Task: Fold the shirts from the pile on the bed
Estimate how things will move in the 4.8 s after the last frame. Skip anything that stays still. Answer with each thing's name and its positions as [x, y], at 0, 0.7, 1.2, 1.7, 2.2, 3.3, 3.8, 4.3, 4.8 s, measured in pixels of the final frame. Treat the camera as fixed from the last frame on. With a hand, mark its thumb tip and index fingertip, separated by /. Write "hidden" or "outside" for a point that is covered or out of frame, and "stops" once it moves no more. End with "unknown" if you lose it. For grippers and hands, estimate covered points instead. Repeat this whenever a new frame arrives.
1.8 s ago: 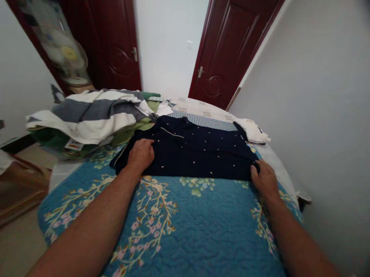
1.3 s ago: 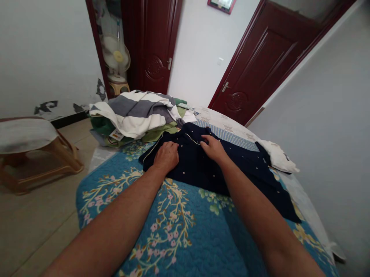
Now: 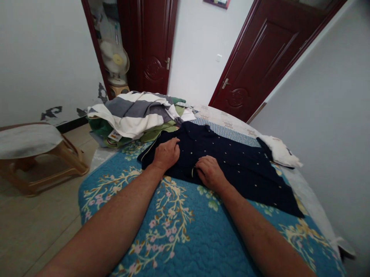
left hand: [176, 146]/[179, 142] [194, 167]/[195, 166] [189, 150]/[189, 150] [194, 167]/[197, 165] [199, 175]/[200, 169] [191, 161]/[191, 155] [179, 152]/[178, 151] [183, 150]/[184, 147] [194, 171]/[187, 152]
right hand: [199, 169]/[195, 169] [210, 160]/[209, 155] [211, 162]/[203, 159] [209, 159]/[210, 150] [214, 157]/[211, 151] [213, 157]/[208, 155] [205, 160]/[206, 160] [202, 161]/[203, 162] [193, 166]/[192, 153]

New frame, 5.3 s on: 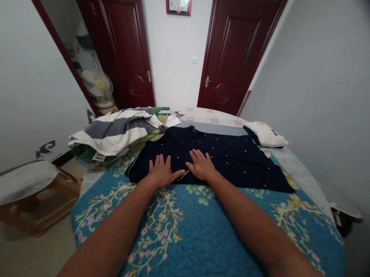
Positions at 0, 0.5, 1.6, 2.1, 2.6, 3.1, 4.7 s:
left hand: [184, 170]/[169, 155] [188, 168]/[177, 156] [177, 181]/[162, 167] [172, 184]/[159, 169] [171, 165]/[166, 160] [163, 138]/[163, 133] [174, 124]/[179, 119]
right hand: [186, 163]/[189, 152] [186, 162]/[189, 151] [198, 168]/[204, 156] [242, 167]/[247, 159] [263, 161]/[267, 159] [238, 148]/[240, 144] [253, 136]/[252, 134]

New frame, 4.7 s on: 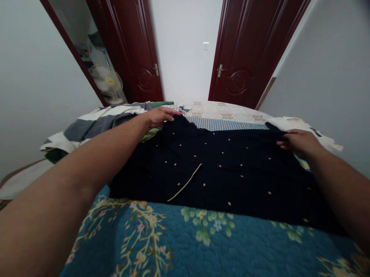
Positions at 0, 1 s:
navy dotted polo shirt: [214, 169] [220, 199]
left hand: [173, 121]/[180, 114] [171, 155]/[171, 150]
right hand: [281, 138]/[280, 134] [291, 169]/[289, 166]

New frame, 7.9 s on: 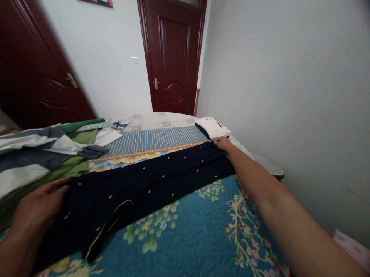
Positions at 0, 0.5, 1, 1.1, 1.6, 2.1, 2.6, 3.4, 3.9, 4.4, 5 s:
navy dotted polo shirt: [151, 185] [153, 186] [153, 185] [152, 186] [154, 186] [152, 188] [146, 191] [146, 194] [148, 191] [144, 194] [139, 195]
right hand: [215, 142]/[215, 145] [212, 144]/[214, 145] [210, 144]/[212, 145] [211, 142]/[213, 144] [217, 142]/[218, 144] [220, 150]/[219, 148] [212, 161]/[209, 155] [218, 161]/[214, 155] [222, 159]/[220, 157] [205, 160]/[201, 155] [146, 180]/[153, 165]

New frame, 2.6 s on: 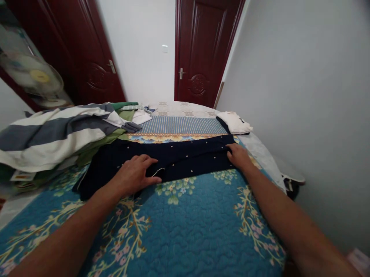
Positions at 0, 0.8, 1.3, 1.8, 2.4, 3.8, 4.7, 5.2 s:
left hand: [160, 176]/[158, 161] [146, 168]/[148, 165] [154, 153]/[155, 147] [159, 161]/[148, 146] [156, 157]/[136, 146] [140, 149]/[128, 140] [156, 156]/[150, 144] [147, 151]/[132, 144]
right hand: [229, 152]/[227, 146] [235, 152]/[232, 147] [239, 151]/[237, 150] [223, 148]/[219, 144] [171, 155]/[176, 145] [224, 141]/[231, 140] [188, 149]/[190, 143] [211, 140]/[217, 136]

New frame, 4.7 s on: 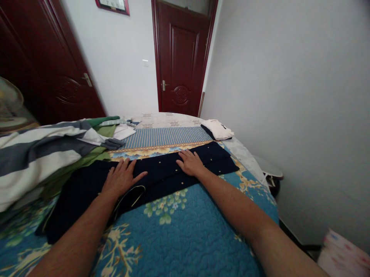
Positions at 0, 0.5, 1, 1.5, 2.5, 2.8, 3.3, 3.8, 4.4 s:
left hand: [143, 173]/[135, 161] [132, 169]/[114, 163] [129, 168]/[108, 164] [129, 169]/[109, 164] [129, 168]/[114, 162] [132, 179]/[130, 170] [127, 186]/[133, 183] [123, 192]/[130, 183] [118, 188]/[124, 183]
right hand: [176, 161]/[178, 154] [198, 148]/[203, 144] [206, 146]/[208, 143] [144, 173]/[144, 163] [217, 152]/[221, 147] [222, 154]/[222, 155] [149, 195]/[148, 178] [157, 175]/[154, 173] [153, 185]/[148, 184]

